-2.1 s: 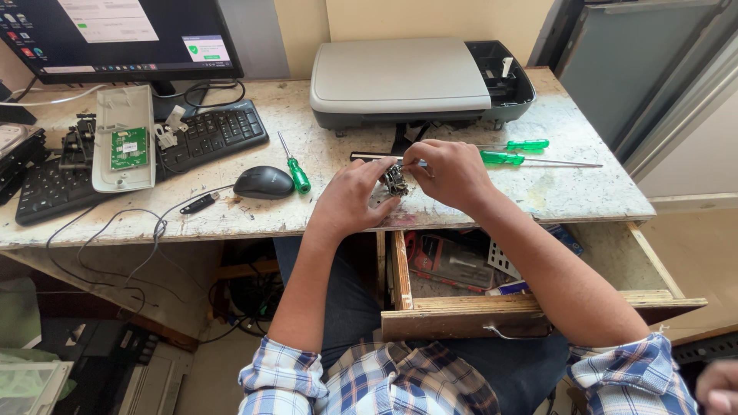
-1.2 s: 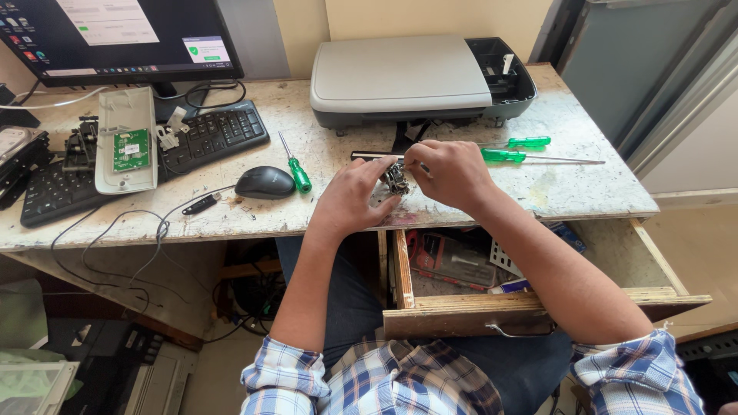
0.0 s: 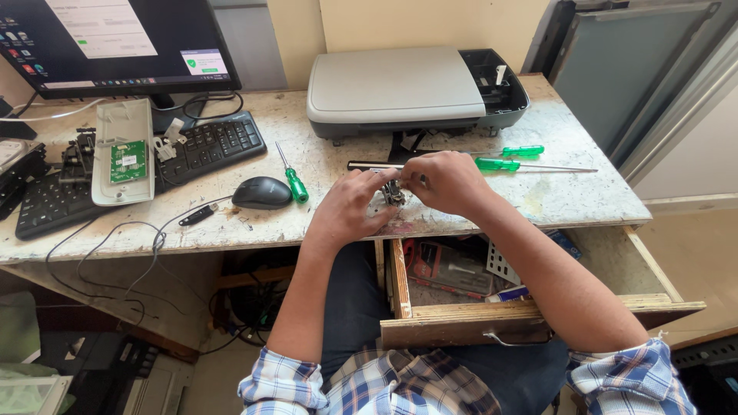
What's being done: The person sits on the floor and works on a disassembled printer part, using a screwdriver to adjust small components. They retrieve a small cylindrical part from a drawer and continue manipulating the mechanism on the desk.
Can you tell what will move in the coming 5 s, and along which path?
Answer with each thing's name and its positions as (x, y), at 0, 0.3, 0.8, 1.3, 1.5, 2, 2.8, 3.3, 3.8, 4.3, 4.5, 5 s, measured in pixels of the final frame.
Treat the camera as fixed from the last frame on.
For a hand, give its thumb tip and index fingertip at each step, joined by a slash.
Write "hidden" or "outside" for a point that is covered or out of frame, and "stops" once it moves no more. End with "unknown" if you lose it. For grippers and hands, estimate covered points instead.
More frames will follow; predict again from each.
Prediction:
small thin metal screwdriver: (417, 178) (418, 178) (417, 176) (416, 175) (416, 175) (415, 175) (415, 171) (420, 172) (400, 174) (404, 175) stops
left hand: (395, 210)/(397, 170) (396, 211)/(389, 175) stops
right hand: (409, 183)/(408, 178) (407, 185)/(408, 180) (408, 182)/(406, 177) (406, 179)/(405, 173) (407, 179)/(404, 171) (402, 182)/(400, 173) (400, 175)/(404, 168) (408, 179)/(410, 171) (401, 168)/(397, 165) (393, 185)/(400, 175) stops

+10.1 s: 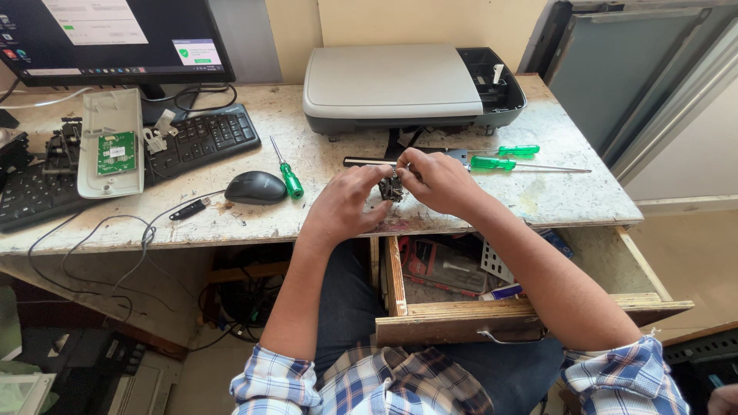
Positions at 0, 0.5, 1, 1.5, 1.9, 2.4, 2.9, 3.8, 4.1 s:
right hand: (400, 174)/(404, 165) (403, 171)/(406, 162) (399, 171)/(401, 166) (396, 176)/(399, 170) (395, 175)/(399, 168) (397, 170)/(403, 163) (394, 174)/(398, 166) (411, 158)/(399, 161) (405, 161)/(398, 159)

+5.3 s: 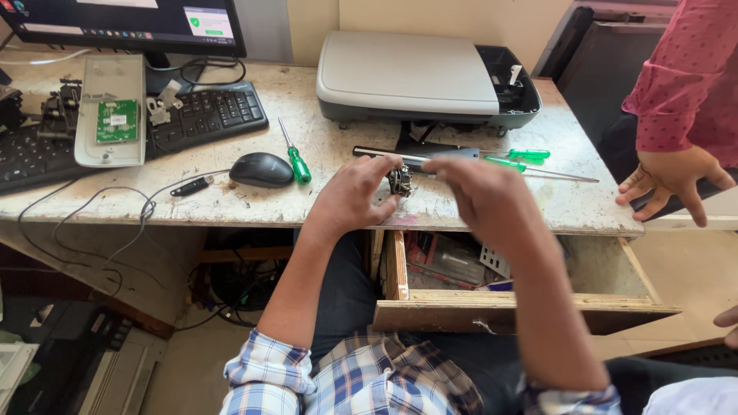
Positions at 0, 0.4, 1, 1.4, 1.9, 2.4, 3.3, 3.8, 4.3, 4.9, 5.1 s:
small thin metal screwdriver: hidden hidden (444, 165) (442, 169) (437, 175) (436, 173) (420, 171) (421, 170) (420, 170) (417, 177) (416, 178)
right hand: (438, 170)/(424, 166) (445, 181)/(441, 177) (426, 151)/(429, 149) (426, 159)/(430, 155) (422, 166)/(426, 162) (422, 166)/(426, 163) (426, 172)/(428, 171) (430, 168)/(430, 166) (426, 170)/(428, 166) (419, 182)/(422, 180) (417, 183)/(419, 180)

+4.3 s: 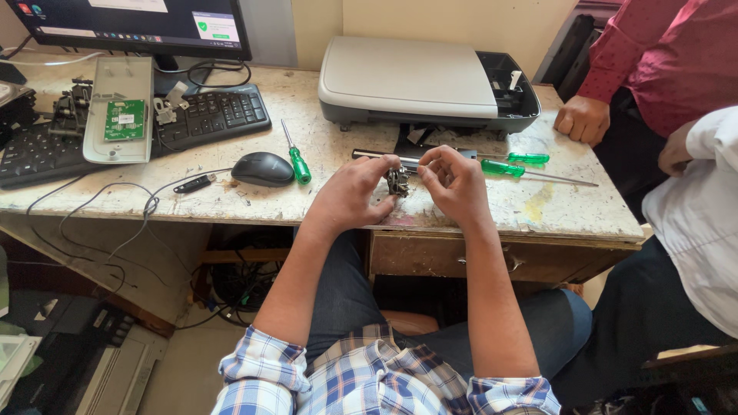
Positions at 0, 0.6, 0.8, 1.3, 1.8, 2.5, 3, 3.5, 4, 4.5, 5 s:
right hand: (422, 170)/(424, 166) (415, 182)/(418, 180) (413, 183)/(415, 180) (417, 177)/(419, 172) (411, 182)/(415, 164) (416, 177)/(416, 166) (413, 181)/(413, 173) (412, 181)/(411, 174) (415, 177)/(415, 171) (412, 172)/(418, 168) (409, 175)/(415, 169)

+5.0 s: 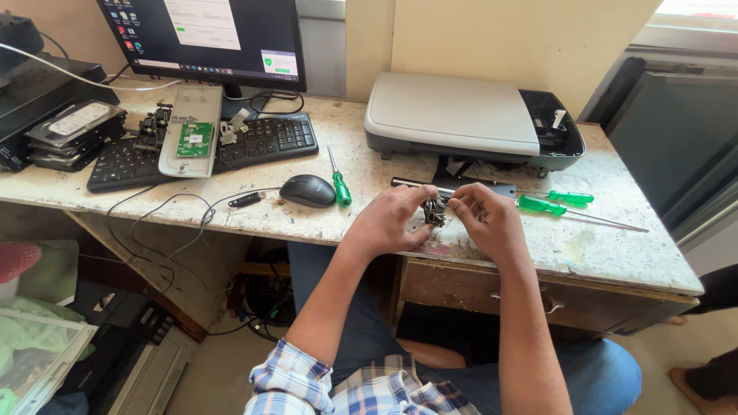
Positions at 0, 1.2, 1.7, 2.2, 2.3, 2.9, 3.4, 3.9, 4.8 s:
small thin metal screwdriver: (451, 204) (456, 207) (455, 206) (457, 205) (457, 205) (482, 197) (490, 289) (461, 337) hidden
wooden desk drawer: (541, 300) (541, 300) (541, 300) (541, 300) (541, 300) (541, 300) (541, 300) (541, 300) (556, 335)
left hand: (429, 229)/(434, 191) (433, 230)/(442, 190) (433, 229)/(449, 189) (433, 228)/(447, 191) (433, 228)/(448, 192) (429, 230)/(436, 186) (431, 221)/(429, 191) (430, 222)/(431, 188) (429, 235)/(443, 191)
right hand: (450, 204)/(456, 199) (454, 207)/(456, 201) (456, 206)/(457, 201) (458, 206)/(460, 201) (459, 204)/(461, 201) (474, 195)/(473, 196) (488, 291)/(487, 289) (474, 342)/(476, 340) (486, 404)/(495, 409)

